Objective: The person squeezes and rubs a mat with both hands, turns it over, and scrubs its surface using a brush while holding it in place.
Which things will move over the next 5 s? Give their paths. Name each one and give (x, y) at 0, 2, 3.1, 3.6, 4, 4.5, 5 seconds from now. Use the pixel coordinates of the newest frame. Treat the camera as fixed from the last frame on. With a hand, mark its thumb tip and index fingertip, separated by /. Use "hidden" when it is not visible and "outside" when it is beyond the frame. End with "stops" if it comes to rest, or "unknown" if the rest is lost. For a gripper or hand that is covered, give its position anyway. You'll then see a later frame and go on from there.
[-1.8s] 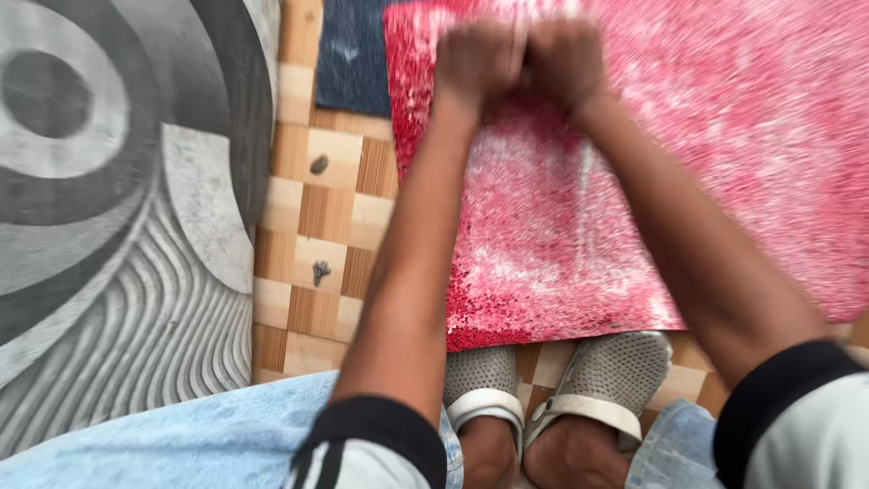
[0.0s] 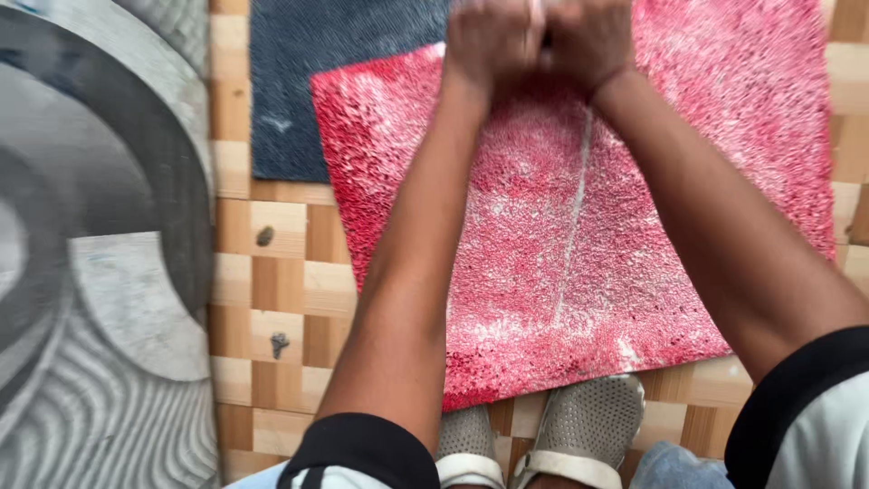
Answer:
grey scrub brush with white bristles: (542, 38) outside (523, 209) (462, 37) (457, 120) (452, 223) (447, 220)
left hand: (542, 10)/(517, 28) outside (523, 189)/(499, 200) (457, 36)/(438, 50) outside (440, 196)/(425, 205) (438, 197)/(427, 211)
right hand: (519, 43)/(565, 51) outside (502, 211)/(534, 198) unknown

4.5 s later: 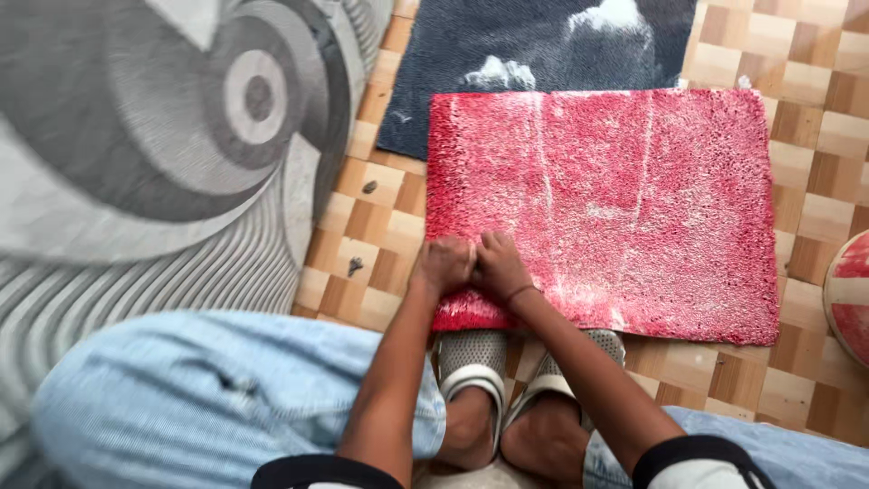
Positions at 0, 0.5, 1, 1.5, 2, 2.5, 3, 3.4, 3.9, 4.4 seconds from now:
grey scrub brush with white bristles: (475, 266) (473, 264) (462, 159) (442, 120) (507, 269) (533, 282) (565, 135) (559, 117) (553, 206) (551, 283)
left hand: (473, 244)/(460, 253) (470, 247)/(459, 261) (457, 142)/(446, 148) (435, 106)/(431, 118) (504, 250)/(488, 260) (537, 262)/(518, 269) (558, 129)/(542, 134) (557, 101)/(542, 111) (551, 186)/(532, 196) (553, 269)/(533, 276)
right hand: (466, 264)/(478, 255) (464, 269)/(476, 260) (461, 149)/(473, 150) (442, 116)/(452, 114) (495, 271)/(512, 263) (520, 283)/(541, 281) (554, 131)/(574, 144) (553, 110)/(568, 116) (548, 199)/(566, 205) (543, 286)/(561, 281)

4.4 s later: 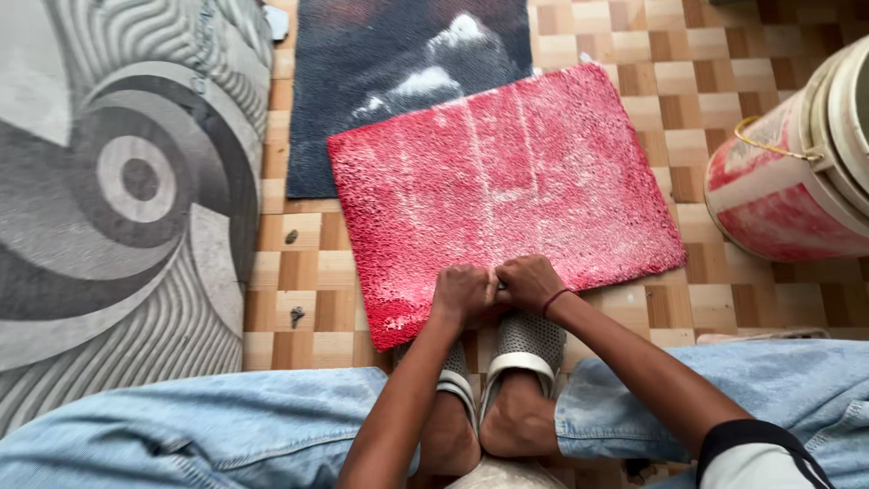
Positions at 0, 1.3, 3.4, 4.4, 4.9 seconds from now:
red shaggy mat with rubber backing: (500, 201) (500, 201) (500, 201) (500, 201) (517, 183)
grey scrub brush with white bristles: (497, 288) (488, 189) (456, 195) (550, 223) (598, 189)
left hand: (494, 274)/(479, 285) (486, 183)/(473, 185) (448, 192)/(439, 199) (471, 302)/(447, 263) (489, 258)/(488, 259)
right hand: (489, 293)/(506, 283) (485, 185)/(503, 192) (455, 201)/(461, 189) (567, 207)/(544, 222) (639, 173)/(583, 183)

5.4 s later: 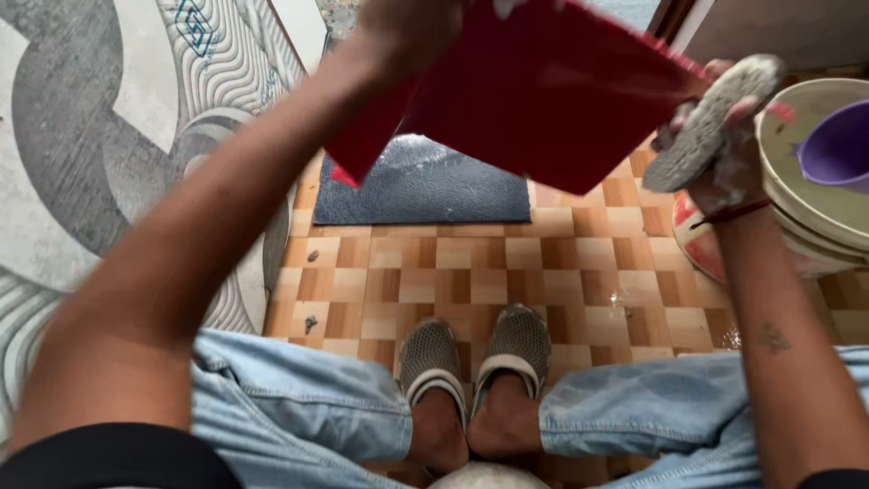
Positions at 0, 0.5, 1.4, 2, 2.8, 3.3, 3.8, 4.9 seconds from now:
red shaggy mat with rubber backing: (472, 224) (452, 212) (429, 197) (470, 208) (470, 227) stops
grey scrub brush with white bristles: (711, 122) (570, 110) (577, 226) (639, 206) (624, 166) (586, 239) (494, 242) (443, 305)
right hand: (733, 88)/(716, 86) (553, 105)/(571, 98) (555, 226)/(566, 215) (614, 208)/(634, 192) (607, 167)/(625, 154) (574, 244)/(599, 220) (489, 248)/(489, 230) (439, 311)/(434, 293)

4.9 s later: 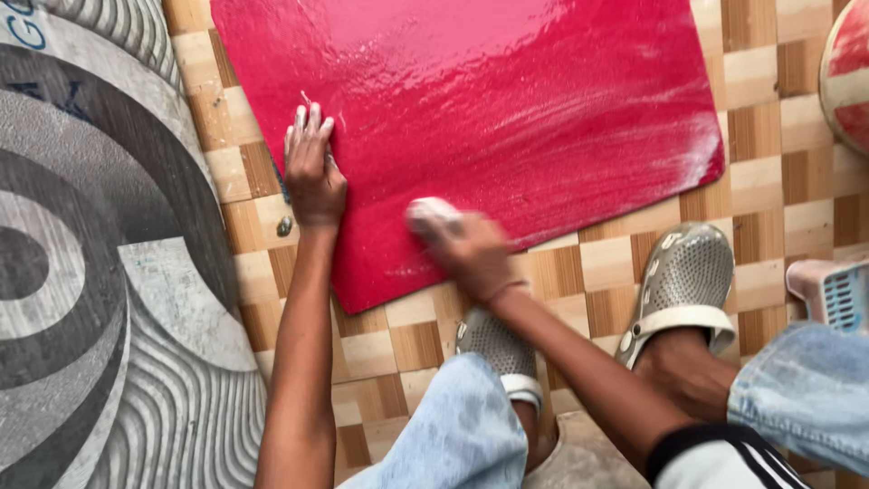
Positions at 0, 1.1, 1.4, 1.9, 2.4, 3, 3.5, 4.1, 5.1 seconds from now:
grey scrub brush with white bristles: (441, 228) (350, 291) (342, 296) (220, 197) (313, 186) (336, 194) (336, 202) (335, 201) (330, 206)
olive-grey clump of lint: (284, 225) (284, 225) (284, 225) (284, 225) (284, 225) (284, 225) (270, 245) (282, 247) (283, 246)
left hand: (321, 148)/(328, 121) (261, 232)/(242, 216) (275, 239)/(257, 227) (244, 270)/(231, 248) (249, 263)/(238, 247) (258, 297)/(255, 283) (277, 250)/(265, 236) (286, 248)/(276, 247) (275, 256)/(266, 249)
right hand: (435, 237)/(426, 215) (357, 311)/(329, 279) (349, 316)/(330, 279) (242, 222)/(208, 176) (291, 166)/(288, 168) (318, 184)/(318, 170) (322, 191)/(321, 176) (321, 195)/(321, 176) (314, 199)/(316, 176)

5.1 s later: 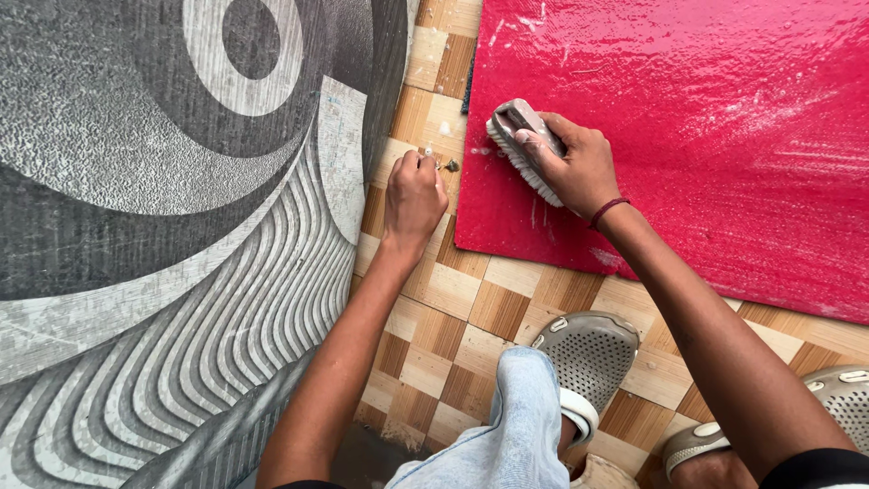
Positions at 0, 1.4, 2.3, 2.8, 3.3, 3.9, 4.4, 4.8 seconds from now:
grey scrub brush with white bristles: (527, 149) (523, 154) (533, 174) (523, 160) stops
left hand: (435, 171)/(431, 161) (449, 172)/(453, 157) (549, 106)/(563, 107) (445, 171)/(449, 149) (454, 174)/(453, 163) (451, 175)/(451, 169) (441, 179)/(445, 165) (444, 181)/(457, 168)
right hand: (522, 135)/(528, 117) (517, 141)/(525, 123) (515, 174)/(530, 149) stops

